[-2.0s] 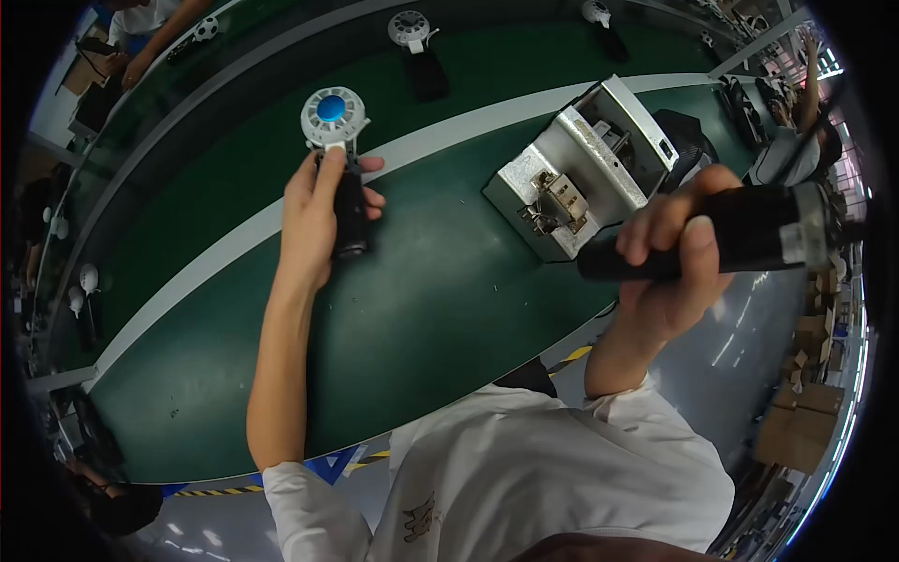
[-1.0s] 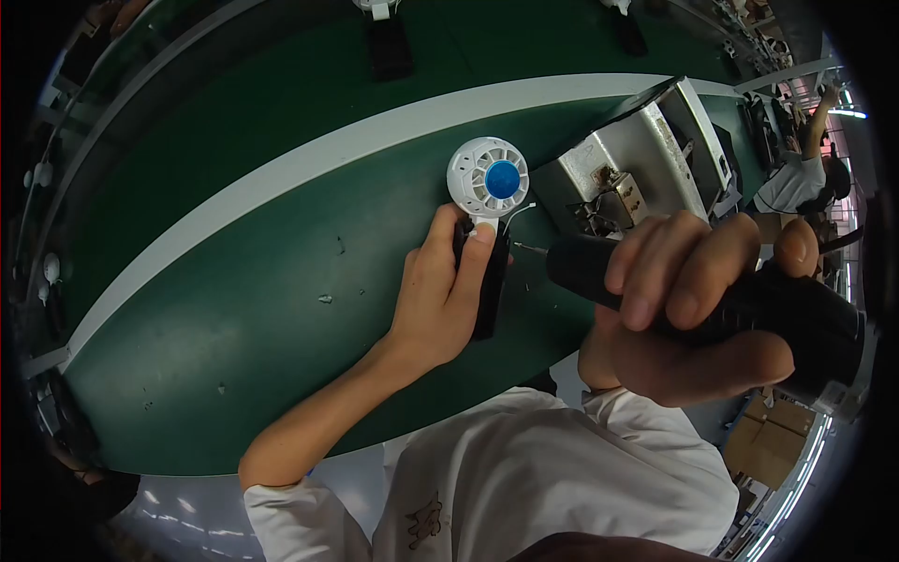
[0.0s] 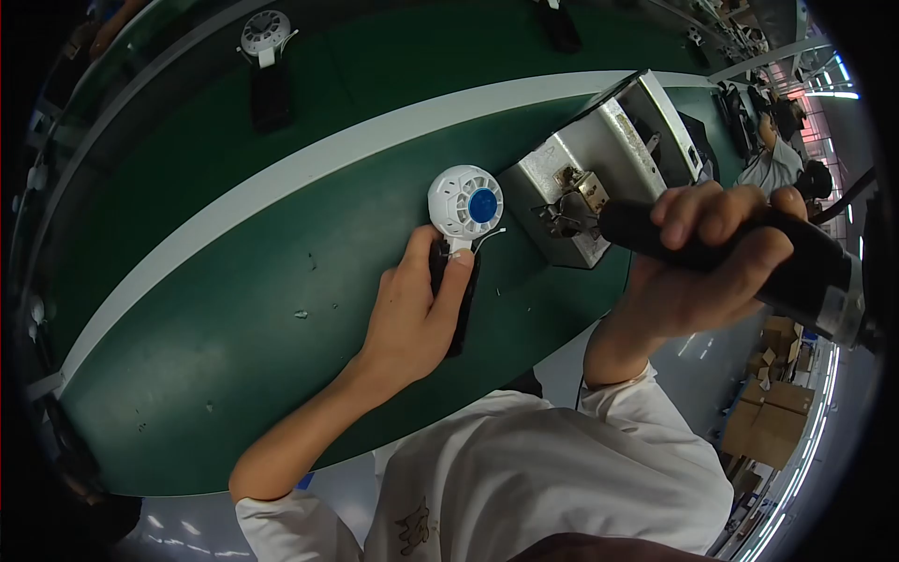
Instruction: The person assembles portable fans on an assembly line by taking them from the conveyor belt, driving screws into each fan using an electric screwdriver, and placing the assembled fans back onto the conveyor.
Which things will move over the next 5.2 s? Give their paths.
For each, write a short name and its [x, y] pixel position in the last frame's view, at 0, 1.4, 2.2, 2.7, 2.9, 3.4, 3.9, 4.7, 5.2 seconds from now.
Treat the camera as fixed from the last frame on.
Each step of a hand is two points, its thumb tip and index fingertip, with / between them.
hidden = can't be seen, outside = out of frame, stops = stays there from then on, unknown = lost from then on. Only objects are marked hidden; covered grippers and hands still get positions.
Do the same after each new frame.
black electric screwdriver: [737, 256] [683, 333] [775, 335] [731, 192] [711, 199] [631, 212] [633, 207] [648, 181] [600, 152]
white fan with black handle: [459, 256] [406, 220] [224, 112] stops
white fan with black handle: [558, 20] [558, 20] [440, 13] [474, 186] [476, 204] [486, 195] [500, 188] [499, 180] [509, 168]
left hand: [465, 252]/[456, 249] [407, 218]/[398, 203] outside/[420, 10] [460, 168]/[464, 182] [470, 196]/[467, 200] [483, 194]/[477, 192] [497, 186]/[491, 184] [502, 189]/[489, 181] [512, 188]/[500, 172]
right hand: [786, 253]/[778, 179] [731, 437]/[766, 276] [793, 348]/[798, 268] [693, 142]/[709, 124] [700, 155]/[702, 142] [615, 204]/[650, 147] [628, 221]/[632, 154] [698, 173]/[684, 119] [550, 133]/[582, 112]

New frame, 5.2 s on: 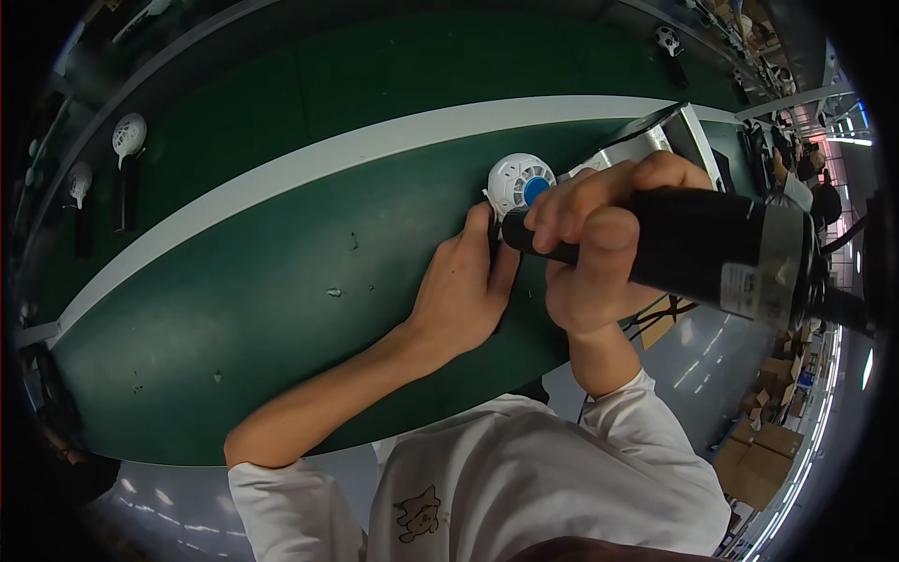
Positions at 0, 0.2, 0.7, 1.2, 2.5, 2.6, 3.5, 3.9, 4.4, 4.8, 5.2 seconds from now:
black electric screwdriver: [667, 246] [663, 246] [693, 251] [690, 179] [637, 164] [636, 162] [677, 176] [693, 179] [708, 177] [717, 175] [683, 167]
white fan with black handle: [508, 225] [519, 221] [386, 44] [344, 60] stops
left hand: [512, 245]/[495, 221] [519, 241]/[508, 211] [390, 71]/[361, 38] [682, 206]/[709, 203] [534, 261]/[541, 252] [533, 259]/[540, 252] [569, 211]/[561, 204] [584, 203]/[577, 196] [617, 210]/[606, 202] [631, 208]/[625, 192] [549, 47]/[526, 45]
right hand: [591, 210]/[637, 162] [594, 228]/[622, 192] [636, 237]/[661, 203] [536, 195]/[569, 159] [582, 156]/[598, 137] [591, 152]/[604, 135] [698, 163]/[684, 138] [712, 174]/[694, 149] [718, 176]/[701, 150] [721, 173]/[705, 150] [656, 158]/[663, 145]

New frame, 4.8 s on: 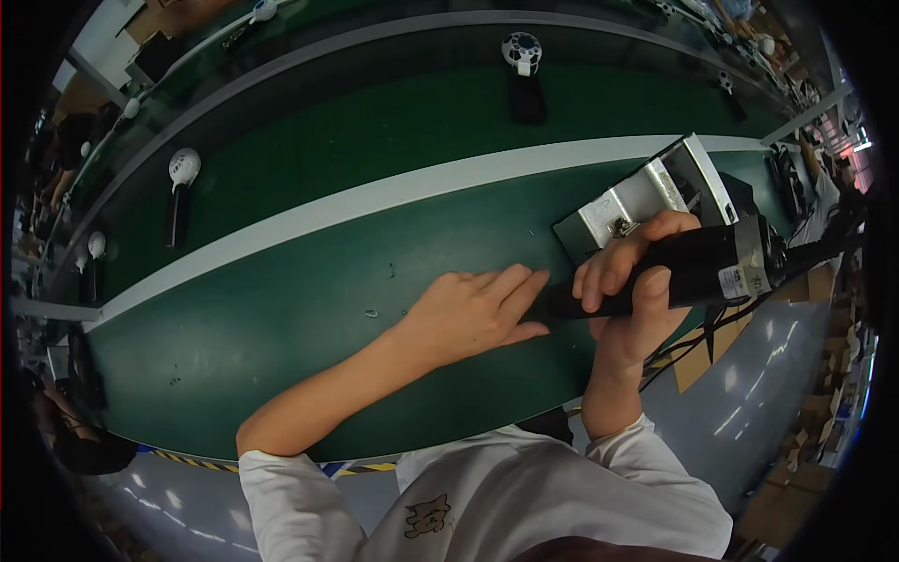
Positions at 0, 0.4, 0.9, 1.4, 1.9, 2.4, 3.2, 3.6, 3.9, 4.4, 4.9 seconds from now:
black electric screwdriver: [667, 274] [597, 259] [627, 271] [539, 256] [514, 219] [608, 211] [632, 228] [628, 233] [618, 240] [502, 236] [476, 203]
soccer-ball patterned fan with black handle: [524, 74] [524, 74] [459, 106] [439, 249] [442, 241] [486, 233] [434, 248] [430, 249] [430, 251] [423, 249] [420, 241]
left hand: [536, 319]/[526, 295] [426, 94]/[413, 96] [461, 93]/[452, 104] [453, 245]/[452, 249] [458, 242]/[455, 253] [489, 232]/[485, 239] [458, 250]/[454, 242] [459, 253]/[450, 241] [460, 253]/[451, 242] [458, 255]/[450, 249] [455, 260]/[447, 250]
right hand: [665, 277]/[651, 216] [520, 256]/[553, 222] [574, 270]/[593, 226] [596, 270]/[572, 153] [478, 215]/[516, 172] [574, 198]/[598, 153] [605, 177]/[625, 174] [618, 180]/[642, 169] [611, 189]/[627, 172] [518, 217]/[516, 149] [410, 194]/[460, 174]

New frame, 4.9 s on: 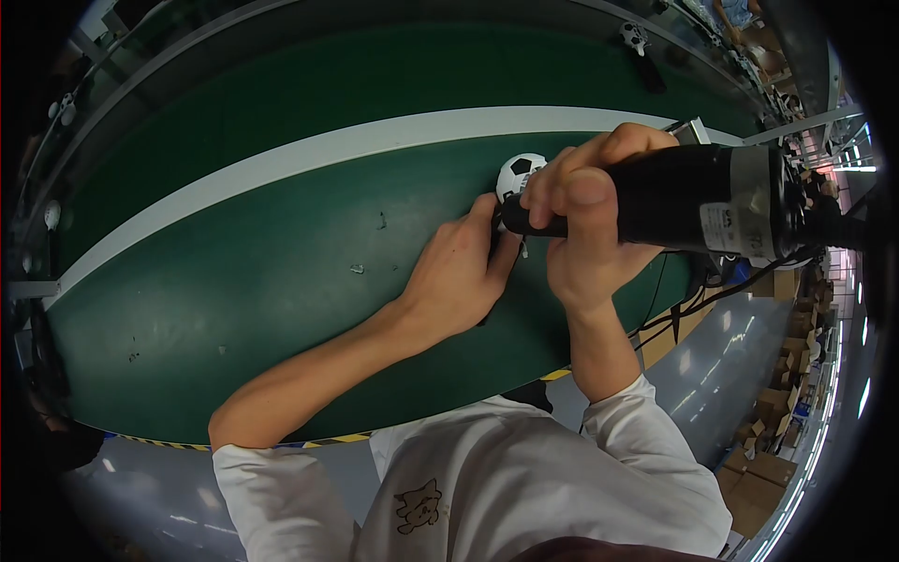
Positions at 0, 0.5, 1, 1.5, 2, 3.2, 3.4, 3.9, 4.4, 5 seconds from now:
black electric screwdriver: [653, 201] [752, 246] [639, 132] [685, 183] [726, 199] [752, 209] [748, 206] [726, 199] [712, 196] [694, 192]
soccer-ball patterned fan with black handle: [511, 222] [489, 170] [353, 48] [324, 42] stops
left hand: [512, 237]/[498, 224] [454, 138]/[447, 123] [363, 47]/[349, 13] [533, 227]/[534, 209] [549, 224]/[549, 211] [605, 226]/[602, 209] [607, 222]/[602, 207] [607, 212]/[603, 164] [628, 218]/[623, 189] [631, 228]/[627, 197]
right hand: [578, 173]/[607, 152] [783, 212]/[775, 168] [582, 105]/[610, 98] [657, 139]/[666, 123] [705, 168]/[709, 147] [747, 198]/[749, 176] [746, 196]/[745, 174] [715, 203]/[734, 168] [693, 200]/[725, 163] [671, 198]/[708, 156]

